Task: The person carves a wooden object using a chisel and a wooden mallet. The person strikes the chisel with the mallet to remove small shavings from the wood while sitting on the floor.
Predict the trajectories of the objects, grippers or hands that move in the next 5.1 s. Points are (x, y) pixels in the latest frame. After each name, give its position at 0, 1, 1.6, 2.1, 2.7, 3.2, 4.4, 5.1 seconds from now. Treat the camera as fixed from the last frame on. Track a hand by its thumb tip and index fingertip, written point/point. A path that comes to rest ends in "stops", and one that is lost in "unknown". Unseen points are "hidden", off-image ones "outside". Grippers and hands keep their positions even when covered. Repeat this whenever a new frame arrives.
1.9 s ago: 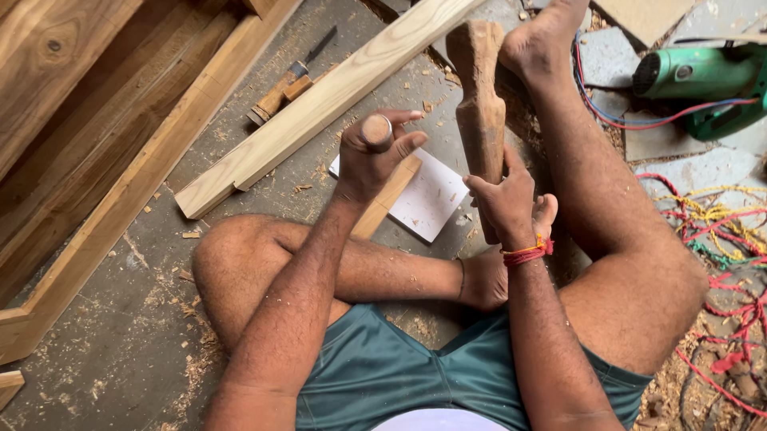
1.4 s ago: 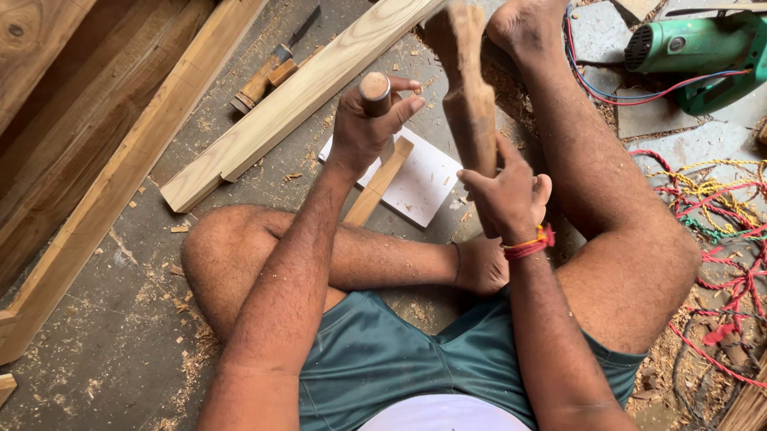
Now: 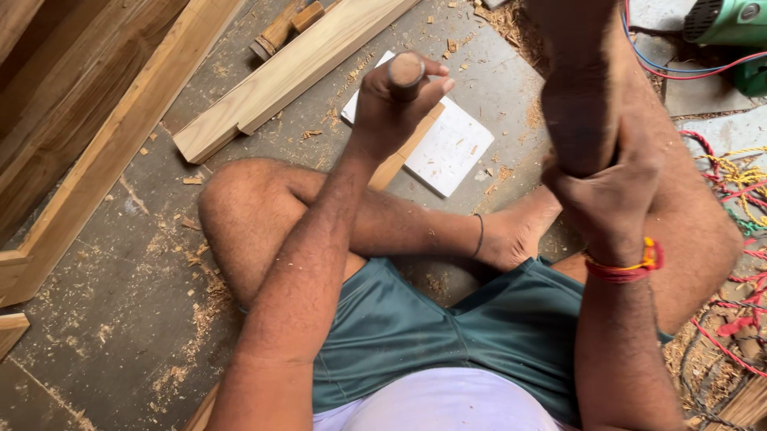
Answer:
wooden mallet: (581, 96) (585, 80) (650, 84) (565, 94) (613, 97) (731, 128) (621, 91) (713, 114)
chisel with blue-banded handle: (405, 79) (408, 87) (401, 85) (395, 80) (440, 65) (455, 63) (441, 70) (436, 72)
left hand: (448, 86)/(443, 83) (456, 91)/(450, 78) (451, 88)/(446, 81) (453, 79)/(449, 65) (485, 71)/(478, 61) (492, 71)/(487, 59) (483, 74)/(476, 68) (476, 79)/(470, 72)
right hand: (554, 154)/(578, 123) (581, 143)/(618, 101) (602, 148)/(628, 130) (564, 160)/(590, 115) (569, 172)/(592, 155) (649, 143)/(672, 139) (605, 137)/(658, 113) (647, 158)/(682, 125)

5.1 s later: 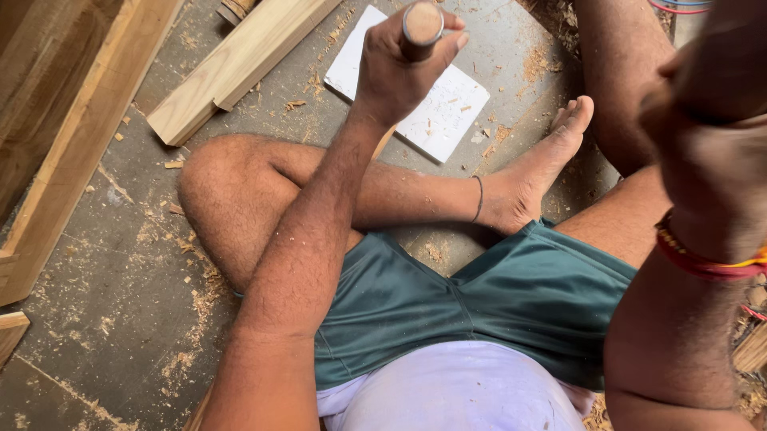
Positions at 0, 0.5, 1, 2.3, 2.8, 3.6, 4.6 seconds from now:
wooden mallet: (725, 60) (578, 55) (599, 70) (526, 87) (508, 87) (487, 86) (615, 29)
chisel with blue-banded handle: (419, 34) (421, 43) (395, 53) (322, 43) (290, 67) stops
long chisel with plain wooden handle: hidden hidden hidden hidden outside outside (447, 57)
left hand: (462, 40)/(455, 32) (459, 48)/(455, 40) (441, 51)/(439, 44) (346, 61)/(321, 47) outside outside (492, 91)/(473, 75)
right hand: (651, 115)/(690, 75) (602, 101)/(624, 44) (595, 118)/(625, 76) (504, 154)/(512, 129) (554, 59)/(614, 13) (475, 148)/(477, 144) (538, 138)/(552, 109)

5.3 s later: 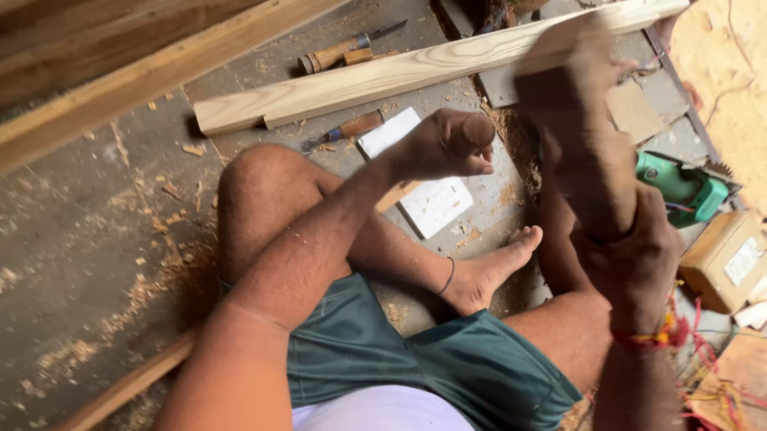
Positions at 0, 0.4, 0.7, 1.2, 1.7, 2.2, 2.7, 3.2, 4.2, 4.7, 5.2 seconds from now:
wooden mallet: (581, 138) (663, 163) (728, 288) (620, 77) (689, 185) (674, 184) (676, 164) (678, 142) (676, 208) (698, 200) (719, 193)
long chisel with plain wooden handle: (465, 136) (517, 154) (514, 99) (490, 91) (470, 107) (478, 122) (458, 118) (442, 79) (511, 77) (530, 104) (496, 116)
left hand: (492, 169)/(487, 156) (517, 202)/(531, 180) (536, 132)/(540, 112) (513, 124)/(518, 100) (505, 140)/(499, 129) (511, 151)/(502, 137) (492, 151)/(490, 137) (484, 98)/(482, 101) (546, 111)/(525, 98) (555, 140)/(545, 117) (524, 147)/(513, 132)
right hand: (579, 221)/(614, 196) (564, 239)/(592, 237) (569, 63)/(644, 38) (629, 187)/(661, 169) (585, 237)/(607, 238) (573, 232)/(601, 223) (567, 85)/(657, 44) (628, 212)/(663, 204) (581, 240)/(605, 242) (574, 208)/(602, 202) (563, 159)/(586, 141)

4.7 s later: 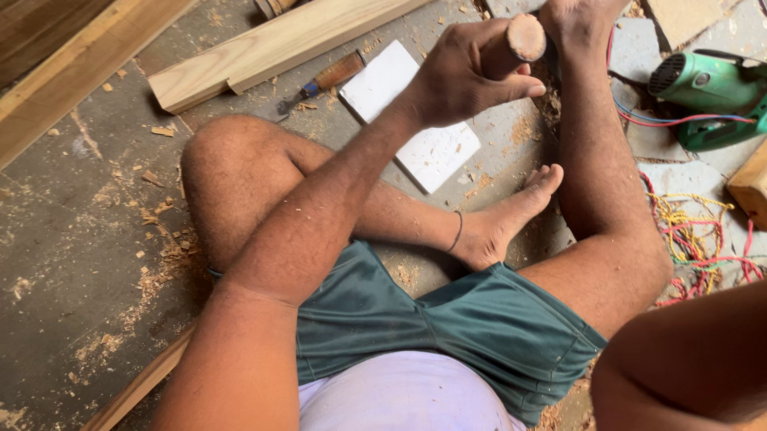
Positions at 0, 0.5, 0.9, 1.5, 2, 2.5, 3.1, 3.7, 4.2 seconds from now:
wooden mallet: (715, 134) (742, 121) (550, 69) (605, 111) (598, 108) hidden hidden (662, 116) (583, 124)
long chisel with plain wooden handle: (506, 53) (472, 73) (459, 76) (435, 59) (437, 63) (449, 61) (436, 77) (432, 59) (450, 62)
left hand: (538, 92)/(524, 65) (507, 103)/(493, 88) (497, 91)/(477, 77) (481, 83)/(466, 73) (485, 92)/(468, 79) (493, 94)/(483, 85) (478, 100)/(467, 93) (491, 74)/(470, 64) (497, 77)/(483, 68)
right hand: (574, 162)/(605, 151) (556, 108)/(580, 83) (586, 134)/(610, 105) (551, 189)/(572, 177) (544, 192)/(564, 179) (571, 183)/(605, 168) (553, 128)/(578, 96) (556, 202)/(574, 193) (533, 211)/(557, 193)

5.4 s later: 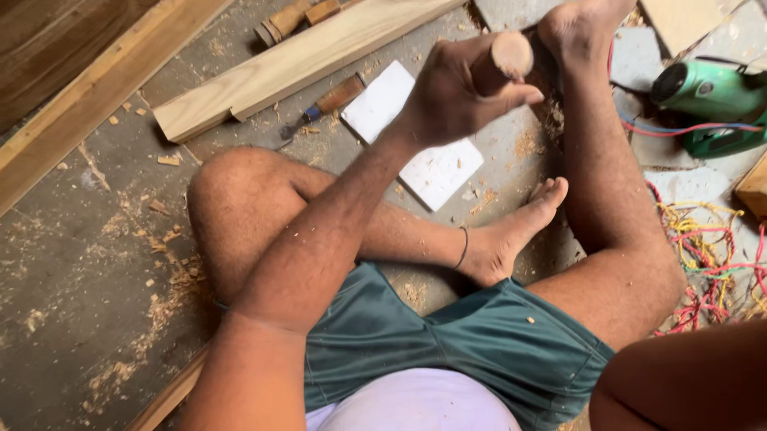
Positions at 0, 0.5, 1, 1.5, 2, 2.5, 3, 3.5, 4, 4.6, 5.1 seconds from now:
wooden mallet: hidden hidden hidden (605, 84) (760, 152) (654, 139) (588, 131) (505, 160) (512, 164) (508, 157) (497, 161)
long chisel with plain wooden handle: (496, 68) (443, 33) (474, 39) (454, 113) (493, 87) (483, 68) (419, 192) (510, 58) (494, 53) (464, 91) (418, 116)
left hand: (540, 96)/(519, 73) (503, 50)/(478, 39) (521, 81)/(503, 55) (499, 134)/(482, 114) (519, 124)/(507, 103) (518, 90)/(495, 88) (467, 198)/(451, 194) (523, 72)/(514, 66) (506, 69)/(497, 69) (515, 121)/(498, 104) (482, 120)/(468, 111)

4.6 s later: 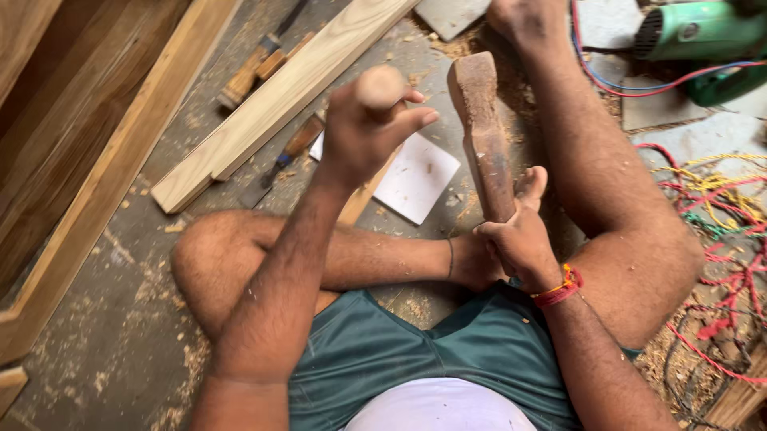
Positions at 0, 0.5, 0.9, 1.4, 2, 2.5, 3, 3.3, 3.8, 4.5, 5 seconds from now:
wooden mallet: (485, 138) (474, 145) (471, 150) (525, 114) (411, 76) (399, 119) (526, 108) (493, 122) (488, 134) (483, 131) (499, 130)
long chisel with plain wooden handle: (378, 99) (335, 137) (348, 123) (339, 122) (349, 172) (347, 160) (318, 230) (301, 229) (365, 103) (367, 110) (407, 134)
left hand: (438, 116)/(419, 103) (399, 125)/(385, 119) (403, 131)/(387, 127) (385, 104)/(376, 103) (395, 158)/(385, 158) (398, 148)/(387, 148) (367, 207)/(368, 196) (317, 221)/(295, 216) (422, 119)/(405, 105) (429, 128)/(413, 117) (461, 163)/(441, 142)
right hand: (479, 227)/(511, 176) (475, 233)/(486, 212) (469, 238)/(483, 183) (510, 214)/(524, 173) (556, 117)/(563, 48) (520, 146)/(519, 75) (500, 208)/(521, 183) (481, 217)/(495, 200) (480, 228)/(499, 184) (479, 228)/(492, 196) (487, 224)/(497, 203)

